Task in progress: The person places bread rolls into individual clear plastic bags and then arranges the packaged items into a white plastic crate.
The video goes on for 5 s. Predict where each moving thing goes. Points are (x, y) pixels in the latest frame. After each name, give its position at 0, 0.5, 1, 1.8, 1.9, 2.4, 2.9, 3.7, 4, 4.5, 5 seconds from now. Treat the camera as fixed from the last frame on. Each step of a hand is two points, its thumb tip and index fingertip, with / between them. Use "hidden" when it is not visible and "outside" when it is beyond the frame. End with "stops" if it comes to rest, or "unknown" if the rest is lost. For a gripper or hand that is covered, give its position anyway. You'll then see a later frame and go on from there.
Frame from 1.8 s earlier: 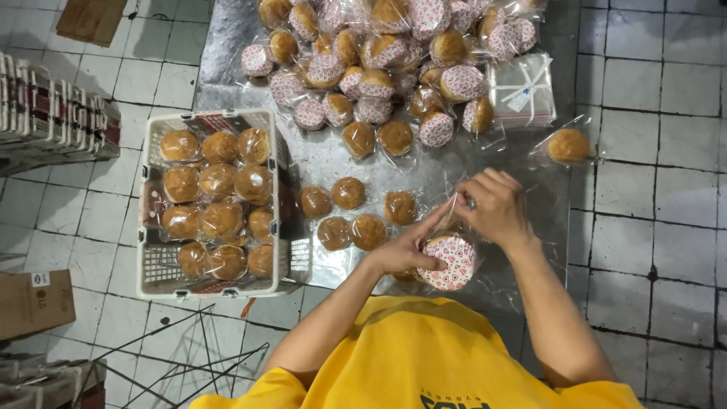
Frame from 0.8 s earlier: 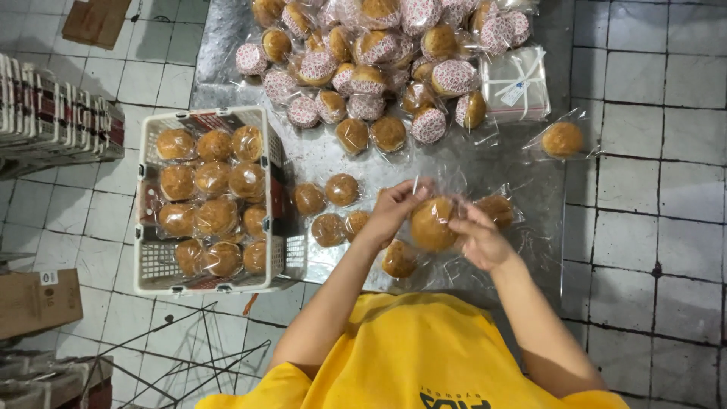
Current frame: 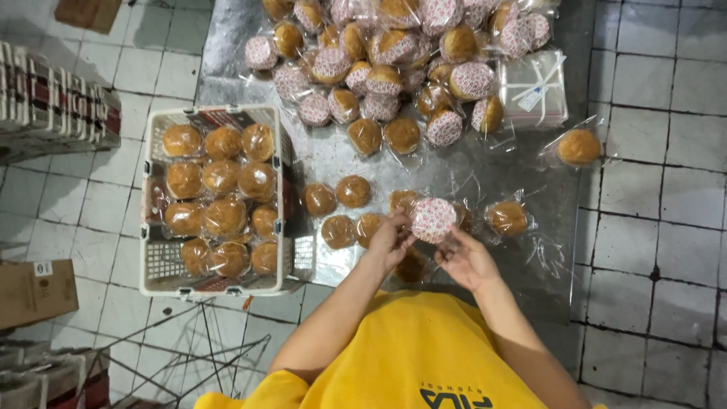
bagged bread roll: (433, 219) (370, 238) (204, 269) (190, 257) stops
bagged bread roll: (403, 204) (402, 207) (369, 184) (263, 215) stops
bagged bread roll: (319, 200) (319, 200) (319, 200) (319, 200) (319, 200) (321, 186) (216, 258) stops
bagged bread roll: (353, 191) (353, 191) (353, 191) (340, 189) (355, 189) (382, 175) (263, 255) stops
bagged bread roll: (338, 231) (338, 231) (338, 231) (338, 231) (338, 231) (338, 231) (338, 231) (330, 223) (290, 213) (176, 163) (187, 158)
bagged bread roll: (410, 267) (410, 267) (410, 267) (410, 267) (410, 267) (410, 267) (410, 267) (407, 263) (349, 194) (236, 154) (240, 150)
bagged bread roll: (369, 229) (369, 229) (369, 229) (369, 229) (369, 229) (369, 229) (369, 229) (369, 229) (369, 229) (369, 229) (390, 228)
left hand: (414, 221)/(406, 209) (372, 230)/(358, 221) (195, 267)/(184, 258) (244, 253)/(245, 233) (294, 249)/(296, 228) (328, 198)/(338, 171) (219, 282)/(222, 248) (338, 237)/(342, 215) (283, 240)/(274, 196) (213, 190)/(194, 138) (380, 240)/(399, 221)
right hand: (449, 229)/(452, 229) (400, 222)/(398, 198) (355, 195)/(358, 167) (326, 197)/(326, 171) (342, 205)/(344, 175) (378, 188)/(378, 159) (263, 278)/(253, 245) (403, 259)/(424, 246) (354, 184)/(358, 175) (241, 172)/(247, 140) (433, 237)/(454, 209)

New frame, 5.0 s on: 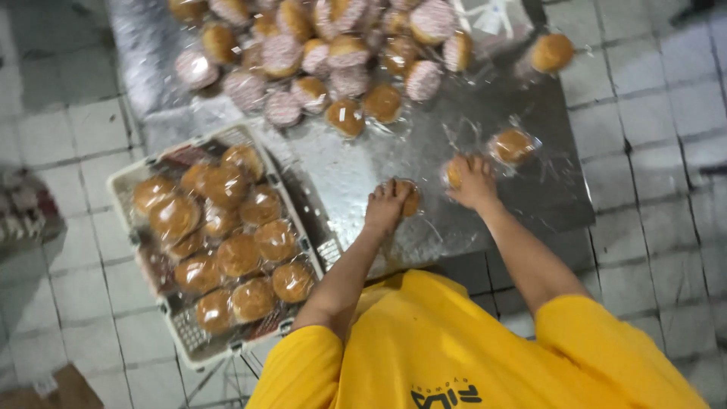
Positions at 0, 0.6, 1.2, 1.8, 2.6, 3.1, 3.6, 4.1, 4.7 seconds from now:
bagged bread roll: (402, 198) (199, 251) stops
bagged bread roll: (460, 173) (235, 230) (240, 223) stops
bagged bread roll: (512, 145) (512, 145) (512, 145) (409, 168) (218, 283) stops
bagged bread roll: (345, 117) (345, 117) (345, 117) (345, 117) (360, 160) (334, 219) (369, 216) (391, 240) (396, 238)
left hand: (398, 213)/(409, 187) (217, 273)/(190, 235) (350, 226)/(344, 193) (411, 182)/(381, 169) (221, 293)/(173, 288) (342, 247)/(309, 208) (369, 225)/(346, 186) (403, 245)/(365, 189) (268, 237)/(349, 202)
right hand: (446, 190)/(456, 156) (230, 255)/(226, 203) (457, 221)/(464, 212) (417, 169)/(417, 140) (348, 166)/(362, 149) (371, 202)/(350, 179) (386, 235)/(378, 188) (398, 173)/(385, 184) (411, 263)/(368, 211)

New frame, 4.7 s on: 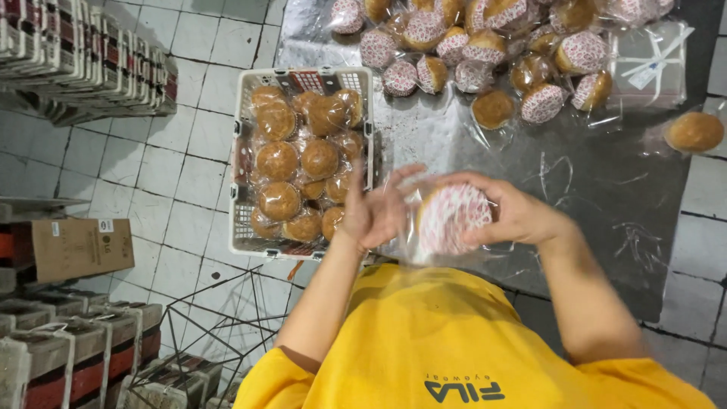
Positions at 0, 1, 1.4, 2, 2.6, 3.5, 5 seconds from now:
bagged bread roll: (452, 220) (473, 217) (501, 219) (547, 230) (468, 188) (337, 230) (301, 217)
left hand: (354, 160)/(430, 166) (472, 236)/(476, 164) (501, 229)/(494, 174) (544, 239)/(534, 162) (486, 195)/(463, 164) (299, 184)/(304, 184) (280, 279)/(276, 268)
right hand: (460, 240)/(442, 181) (487, 209)/(483, 193) (509, 206)/(516, 197) (552, 154)/(556, 156) (498, 214)/(497, 184) (360, 162)/(370, 163) (359, 266)/(363, 262)

